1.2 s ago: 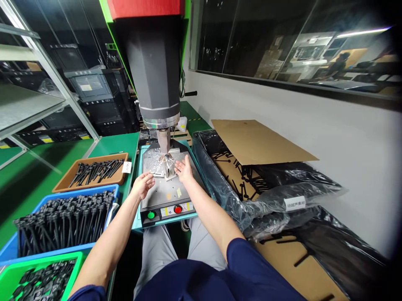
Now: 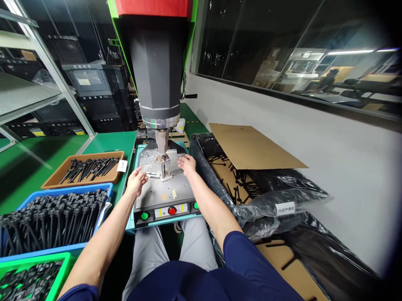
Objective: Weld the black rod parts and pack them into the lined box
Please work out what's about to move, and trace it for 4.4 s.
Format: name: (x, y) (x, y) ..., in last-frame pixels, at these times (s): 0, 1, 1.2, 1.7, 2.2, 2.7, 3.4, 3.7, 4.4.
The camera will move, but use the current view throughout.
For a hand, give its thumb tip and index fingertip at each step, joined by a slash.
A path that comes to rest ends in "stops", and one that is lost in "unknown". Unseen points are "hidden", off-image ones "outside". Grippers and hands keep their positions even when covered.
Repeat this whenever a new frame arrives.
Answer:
black rod with round head: (163, 166) (163, 166) (163, 166) (163, 166) (163, 166) (163, 166) (163, 166) (165, 166) (176, 188)
left hand: (147, 172)/(142, 167) (141, 191)/(134, 185) (146, 210)/(137, 201) (144, 214)/(137, 203) (153, 199)/(150, 193) (162, 175)/(162, 175) (155, 170)/(152, 171) (155, 167)/(152, 169) (156, 180)/(156, 182)
right hand: (182, 157)/(184, 154) (192, 176)/(196, 171) (197, 202)/(200, 192) (197, 206)/(200, 195) (197, 205)/(201, 195) (191, 193)/(192, 188) (170, 164)/(170, 161) (163, 160)/(163, 157) (171, 186)/(176, 181)

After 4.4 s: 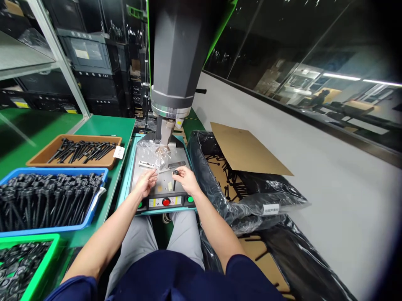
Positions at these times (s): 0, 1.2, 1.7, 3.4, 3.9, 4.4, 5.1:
black rod with round head: (175, 180) (139, 197) hidden hidden hidden hidden hidden
black rod with round head: hidden hidden hidden hidden (243, 253) (175, 221) (169, 214)
small black plastic cap: hidden hidden hidden hidden (150, 208) (160, 201) (159, 201)
left hand: (156, 170)/(154, 172) (139, 209)/(140, 209) (59, 209)/(60, 207) unknown
right hand: (171, 177)/(176, 173) (146, 205)/(149, 188) (153, 207)/(153, 197) unknown

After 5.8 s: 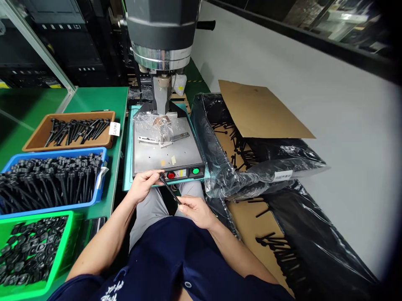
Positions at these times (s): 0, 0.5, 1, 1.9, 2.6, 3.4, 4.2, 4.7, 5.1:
black rod with round head: (171, 191) (174, 173) (180, 159) (163, 133) stops
small black plastic cap: (161, 177) (174, 168) (182, 148) (164, 122) stops
clear plastic film: (155, 125) (155, 125) (155, 125) (146, 122) (146, 121) (152, 115) (152, 121) stops
left hand: (159, 174)/(163, 172) (175, 174)/(176, 164) (165, 147)/(163, 147) (149, 126)/(146, 125) (147, 122)/(143, 123) (150, 120)/(138, 110) (148, 124)/(141, 116) (148, 125)/(146, 127) (141, 133)/(140, 137)
right hand: (179, 205)/(174, 209) (175, 173)/(172, 164) (181, 150)/(182, 146) (166, 125)/(165, 120) (161, 120)/(160, 118) (173, 109)/(176, 108) (172, 119)/(175, 117) (176, 118)/(174, 124) (186, 134)/(184, 138)

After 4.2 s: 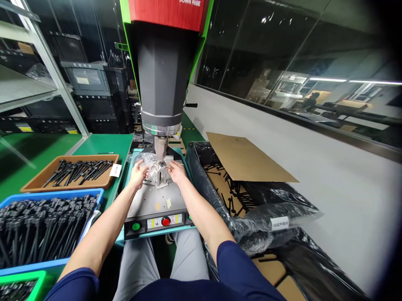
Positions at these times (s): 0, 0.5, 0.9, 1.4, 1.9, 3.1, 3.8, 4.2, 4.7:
black rod with round head: (160, 174) (160, 174) (160, 174) (160, 174) (160, 174) (160, 174) (161, 173) (168, 182) (164, 196)
small black plastic cap: (161, 165) (161, 165) (161, 165) (161, 165) (161, 165) hidden (160, 165) (169, 174) (165, 192)
clear plastic film: (152, 165) (150, 166) (150, 166) (150, 166) (150, 166) (146, 168) (144, 169) (151, 170) (152, 172)
left hand: (149, 167)/(143, 160) (149, 168)/(146, 169) (141, 175)/(139, 178) (135, 228)/(126, 215) (131, 226)/(126, 215) (157, 173)/(153, 173) (155, 170)/(152, 167) (158, 177)/(155, 172) (164, 205)/(162, 197)
right hand: (169, 163)/(172, 161) (173, 162)/(171, 167) (182, 176)/(180, 181) (193, 216)/(195, 205) (192, 216)/(197, 204) (168, 181)/(167, 179) (160, 165)/(160, 163) (166, 177)/(167, 173) (161, 198)/(163, 189)

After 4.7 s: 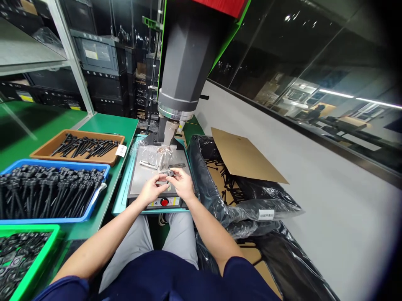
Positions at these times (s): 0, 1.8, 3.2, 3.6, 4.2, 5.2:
black rod with round head: (168, 177) (35, 206) hidden hidden hidden hidden
black rod with round head: hidden hidden hidden (252, 262) (165, 211) (166, 208)
small black plastic cap: hidden hidden hidden (101, 214) (159, 197) (159, 197)
left hand: (169, 185)/(167, 177) (46, 205)/(41, 205) unknown
right hand: (167, 177)/(169, 170) (171, 201)/(172, 195) unknown

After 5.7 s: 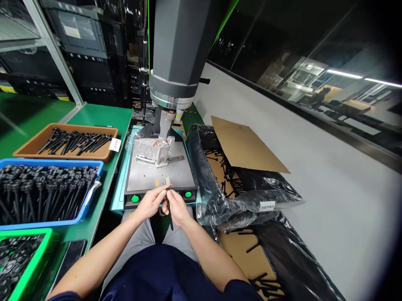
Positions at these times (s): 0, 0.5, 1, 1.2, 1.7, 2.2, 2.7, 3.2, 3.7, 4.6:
black rod with round head: (170, 210) (173, 173) (161, 153) stops
small black plastic cap: (168, 191) (172, 161) (164, 147) (165, 145) stops
clear plastic film: (154, 149) (154, 149) (147, 143) (147, 141) (144, 141) (138, 144) (138, 144) (138, 144) (143, 144) (154, 146)
left hand: (166, 192)/(170, 186) (157, 159)/(158, 155) (160, 144)/(157, 139) (159, 142)/(156, 137) (158, 140)/(155, 136) (164, 147)/(162, 142) (165, 152)/(162, 146) (164, 151)/(160, 142) (160, 148)/(155, 142) (140, 177)/(130, 168)
right hand: (167, 192)/(163, 198) (170, 159)/(173, 158) (164, 151)/(166, 147) (163, 146)/(165, 143) (162, 142)/(162, 141) (171, 137)/(169, 140) (169, 139)/(170, 141) (169, 137)/(170, 139) (168, 137)/(170, 140) (189, 167)/(187, 167)

